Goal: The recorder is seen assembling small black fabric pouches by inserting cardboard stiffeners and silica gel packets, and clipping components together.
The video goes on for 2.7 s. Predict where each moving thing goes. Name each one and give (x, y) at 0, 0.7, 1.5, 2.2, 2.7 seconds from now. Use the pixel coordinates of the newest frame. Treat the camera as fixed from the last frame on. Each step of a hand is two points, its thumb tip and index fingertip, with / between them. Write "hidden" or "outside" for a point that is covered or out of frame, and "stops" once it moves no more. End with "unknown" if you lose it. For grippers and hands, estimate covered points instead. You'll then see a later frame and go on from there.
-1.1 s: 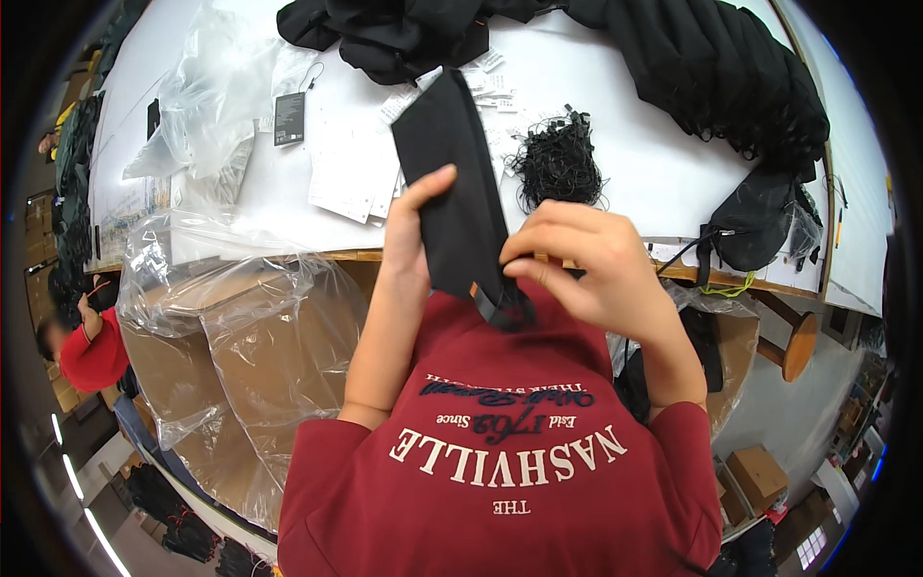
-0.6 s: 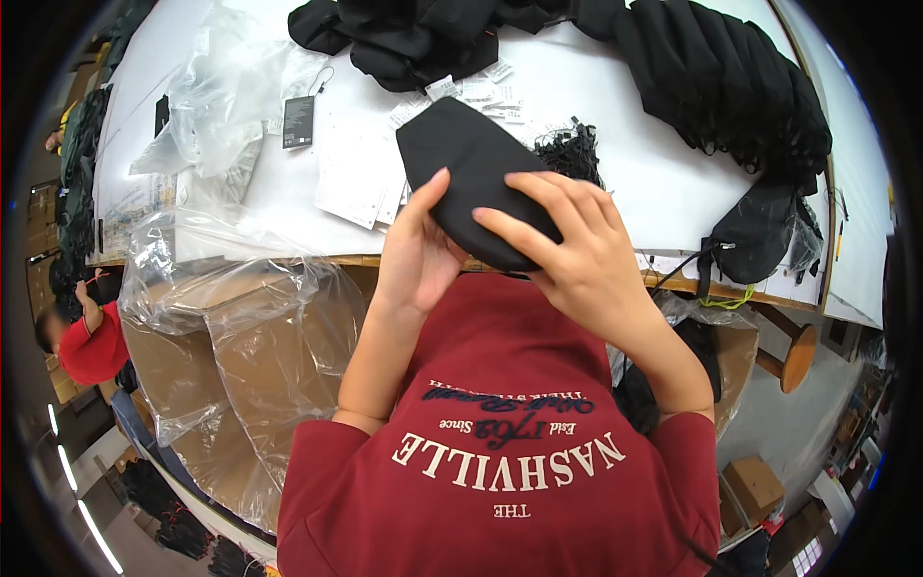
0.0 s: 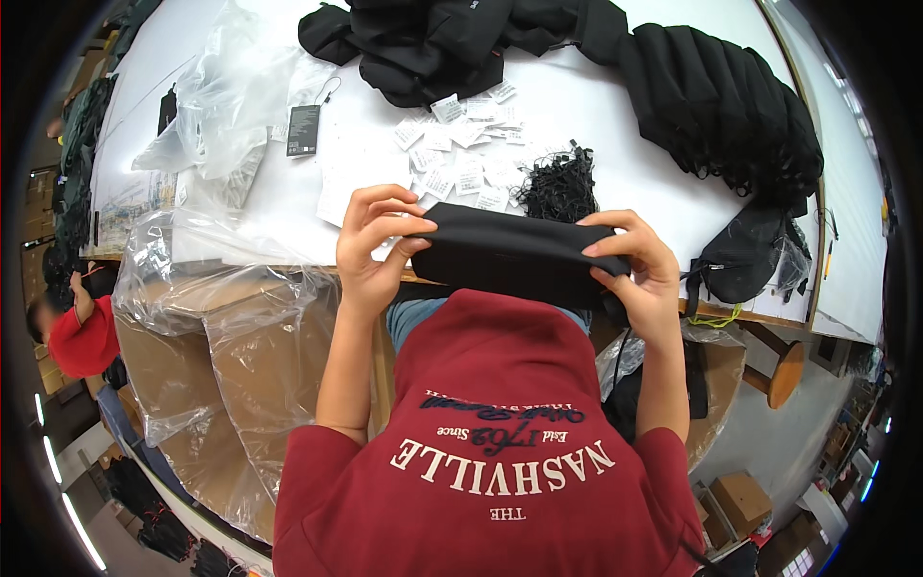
black fabric pouch: (519, 252) (669, 233) stops
white printed hang tag: (361, 176) (371, 186) (364, 176) (482, 215) (473, 239)
black tag string: hidden hidden (619, 163) (522, 204) (516, 208)
left hand: (428, 235)/(428, 225) (398, 220)/(335, 162) (384, 203)/(333, 154) (489, 253)/(473, 196) (483, 237)/(478, 221)
right hand: (592, 271)/(595, 252) (561, 190)/(563, 179) (639, 148)/(650, 148) (521, 212)/(528, 207) (524, 218)/(528, 215)

